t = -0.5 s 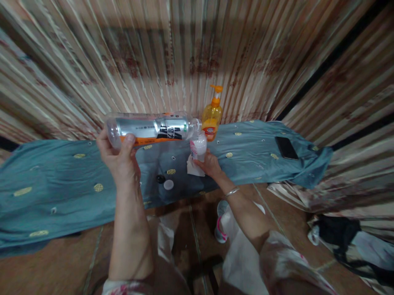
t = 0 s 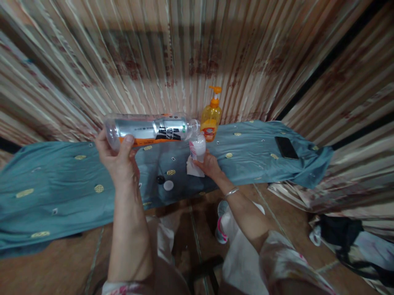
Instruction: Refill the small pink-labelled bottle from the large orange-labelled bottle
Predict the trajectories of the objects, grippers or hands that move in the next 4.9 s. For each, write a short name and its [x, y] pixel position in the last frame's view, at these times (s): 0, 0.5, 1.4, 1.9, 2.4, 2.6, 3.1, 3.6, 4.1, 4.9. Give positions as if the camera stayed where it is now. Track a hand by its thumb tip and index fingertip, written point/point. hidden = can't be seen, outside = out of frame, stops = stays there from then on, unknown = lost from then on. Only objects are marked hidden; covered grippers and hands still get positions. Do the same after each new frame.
large clear bottle with orange and silver label: [151, 130] [151, 130] [159, 136] [161, 140] [147, 136] [147, 135] [150, 136] [151, 137] [154, 136] [155, 136]
small pink-labelled bottle: [197, 147] [197, 146] [198, 149] [198, 146] [191, 148] [189, 148] [189, 150] [192, 151] [205, 147] [205, 149]
left hand: [134, 141]/[110, 129] [134, 140]/[111, 129] [139, 138]/[124, 133] [136, 143]/[137, 148] [119, 145]/[125, 147] [120, 144]/[125, 146] [122, 146]/[127, 148] [123, 146]/[128, 148] [126, 146]/[130, 148] [128, 146]/[131, 147]
right hand: [194, 162]/[203, 153] [194, 160]/[202, 151] [194, 161]/[202, 152] [195, 161]/[202, 153] [189, 164]/[196, 153] [187, 165]/[193, 155] [187, 166]/[193, 154] [189, 166]/[194, 157] [200, 159]/[206, 153] [199, 158]/[207, 152]

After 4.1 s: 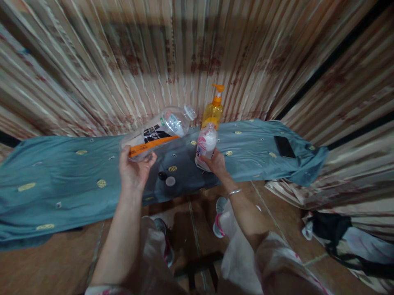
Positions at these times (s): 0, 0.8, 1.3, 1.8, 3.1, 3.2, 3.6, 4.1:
large clear bottle with orange and silver label: [158, 133] [159, 133] [161, 136] [159, 135] [164, 137] [165, 137] [163, 134] [161, 130]
small pink-labelled bottle: [206, 144] [206, 147] [206, 150] stops
left hand: [130, 142]/[133, 144] [132, 142]/[135, 143] [136, 143]/[137, 142] [135, 140]/[133, 141] [141, 141]/[138, 145] [142, 139]/[138, 144] [144, 135]/[133, 133] [146, 129]/[127, 120]

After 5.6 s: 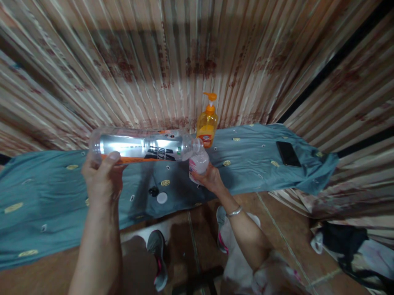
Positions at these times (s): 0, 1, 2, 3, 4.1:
left hand: [125, 152]/[103, 135] [126, 150]/[99, 125] [126, 150]/[101, 126] [126, 151]/[95, 124] [127, 151]/[92, 122]

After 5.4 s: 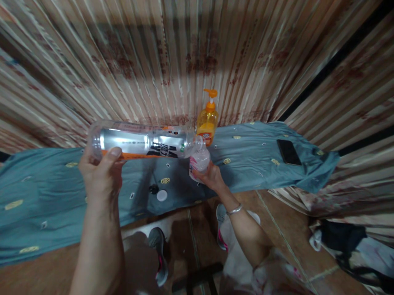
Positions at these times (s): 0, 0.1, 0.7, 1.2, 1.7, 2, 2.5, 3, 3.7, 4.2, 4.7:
left hand: [128, 146]/[94, 115] [128, 147]/[95, 117] [128, 146]/[96, 115] [127, 146]/[94, 118] [125, 150]/[89, 116] [127, 149]/[94, 118] [127, 148]/[93, 117] [128, 147]/[91, 116] [129, 147]/[91, 114] [128, 147]/[92, 115] [128, 147]/[103, 119]

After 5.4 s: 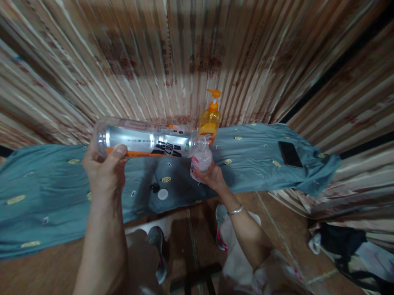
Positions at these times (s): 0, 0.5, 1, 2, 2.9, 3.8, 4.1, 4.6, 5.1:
left hand: [131, 147]/[104, 115] [131, 149]/[111, 123] [130, 147]/[105, 118] [131, 148]/[108, 120] [132, 145]/[100, 115] [132, 146]/[101, 115] [130, 147]/[100, 115] [130, 147]/[104, 118] [131, 146]/[107, 120]

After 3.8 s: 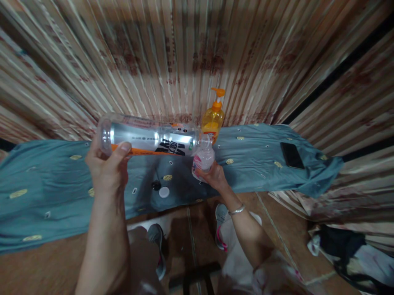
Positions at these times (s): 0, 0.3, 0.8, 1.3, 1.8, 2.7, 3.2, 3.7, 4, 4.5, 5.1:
left hand: [136, 142]/[106, 110] [134, 144]/[104, 111] [134, 143]/[109, 114] [135, 142]/[111, 116] [135, 143]/[107, 113] [134, 145]/[117, 123] [135, 143]/[107, 113] unknown

